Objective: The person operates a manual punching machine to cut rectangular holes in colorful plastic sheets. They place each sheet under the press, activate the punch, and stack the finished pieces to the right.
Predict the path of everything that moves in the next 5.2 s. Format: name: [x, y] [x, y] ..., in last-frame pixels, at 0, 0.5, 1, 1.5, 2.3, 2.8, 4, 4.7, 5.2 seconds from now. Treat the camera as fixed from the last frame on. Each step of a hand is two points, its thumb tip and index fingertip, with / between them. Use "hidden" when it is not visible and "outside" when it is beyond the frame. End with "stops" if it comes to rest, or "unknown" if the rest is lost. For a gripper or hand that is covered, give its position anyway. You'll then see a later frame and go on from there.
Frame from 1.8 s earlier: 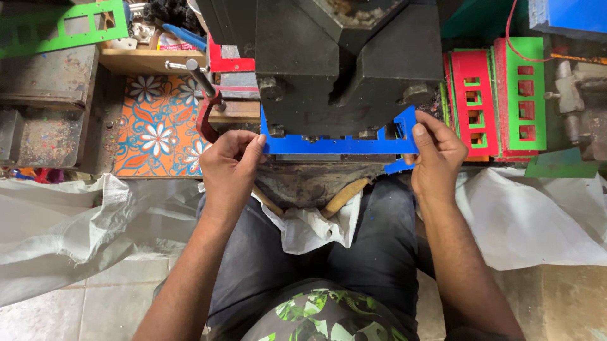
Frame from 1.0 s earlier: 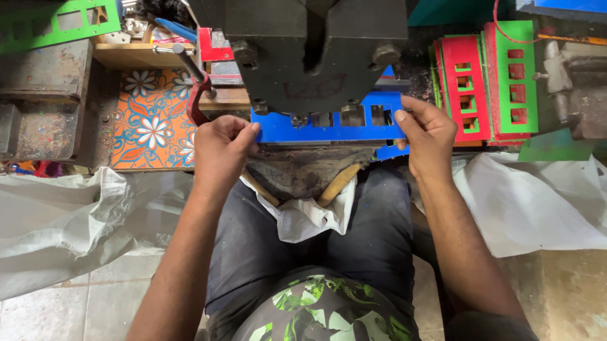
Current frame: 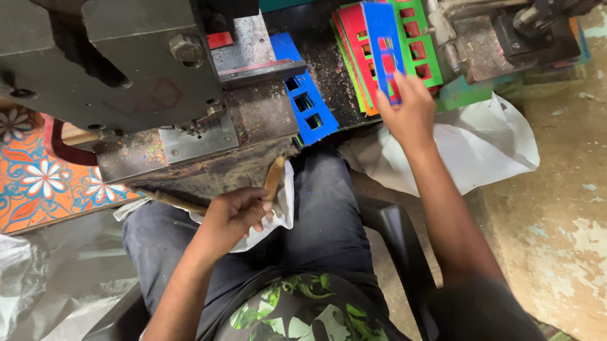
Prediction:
blue plastic sheet with rectangular holes: [384, 52] [365, 40] [365, 42] [366, 53] stops
blue plastic sheet with rectangular holes: [301, 91] [301, 91] [301, 91] [299, 91] [361, 135] [310, 128] [279, 106] [224, 122] [227, 122]
left hand: [268, 206]/[272, 196] [260, 229]/[259, 219] [255, 232]/[251, 221] [254, 231]/[248, 219] [236, 199]/[225, 177] [244, 186]/[219, 145] [220, 184]/[206, 142] [162, 187]/[142, 159] [173, 180]/[147, 152]
right hand: [381, 95]/[396, 74] [352, 70]/[379, 56] [354, 73]/[379, 53] [302, 121]/[320, 94] [395, 179]/[396, 148] [356, 155]/[346, 126] [320, 117]/[341, 71] [272, 129]/[286, 83] [276, 130]/[298, 83]

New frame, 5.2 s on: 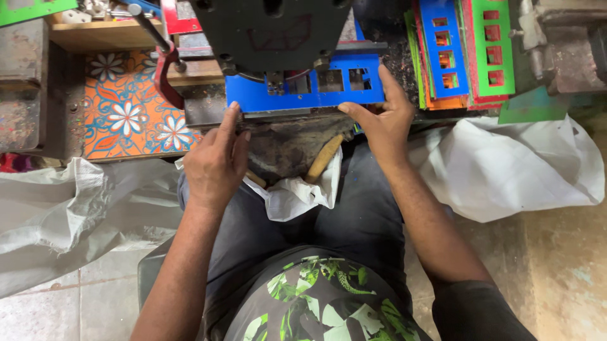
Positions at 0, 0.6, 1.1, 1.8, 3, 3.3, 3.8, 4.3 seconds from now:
left hand: [245, 134]/[233, 101] [240, 131]/[231, 104] [239, 131]/[230, 106] [239, 133]/[230, 106] [241, 134]/[231, 103] [240, 135]/[229, 102] [240, 134]/[218, 101] [240, 134]/[220, 101]
right hand: [344, 106]/[376, 64] [341, 107]/[381, 68] [341, 108]/[383, 66] [342, 107]/[382, 67] [350, 108]/[349, 86] stops

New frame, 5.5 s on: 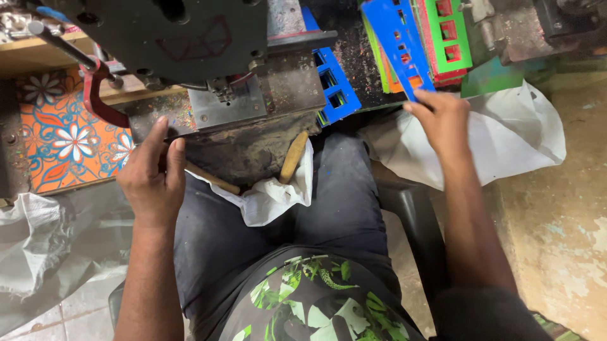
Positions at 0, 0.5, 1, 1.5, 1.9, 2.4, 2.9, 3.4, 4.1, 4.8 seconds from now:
blue plastic sheet with rectangular holes: [396, 44] [397, 31] stops
blue plastic sheet with rectangular holes: [327, 76] [327, 76] [360, 56] [405, 48] [393, 61] [322, 106] [315, 76] [314, 72] [313, 73] [274, 78]
left hand: [180, 140]/[163, 122] [178, 141]/[161, 125] [181, 143]/[170, 129] [184, 143]/[174, 130] [184, 145]/[173, 131] [233, 158]/[220, 131] [255, 157]/[238, 116] [253, 154]/[240, 112] [253, 153]/[239, 110] [219, 148]/[197, 116]
right hand: [407, 107]/[418, 90] [339, 94]/[359, 72] [369, 109]/[385, 76] [399, 114]/[418, 98] [397, 135]/[412, 113] [380, 145]/[378, 124] [374, 95]/[377, 60] [368, 85]/[385, 55] [371, 82]/[387, 55] [340, 87]/[356, 57]

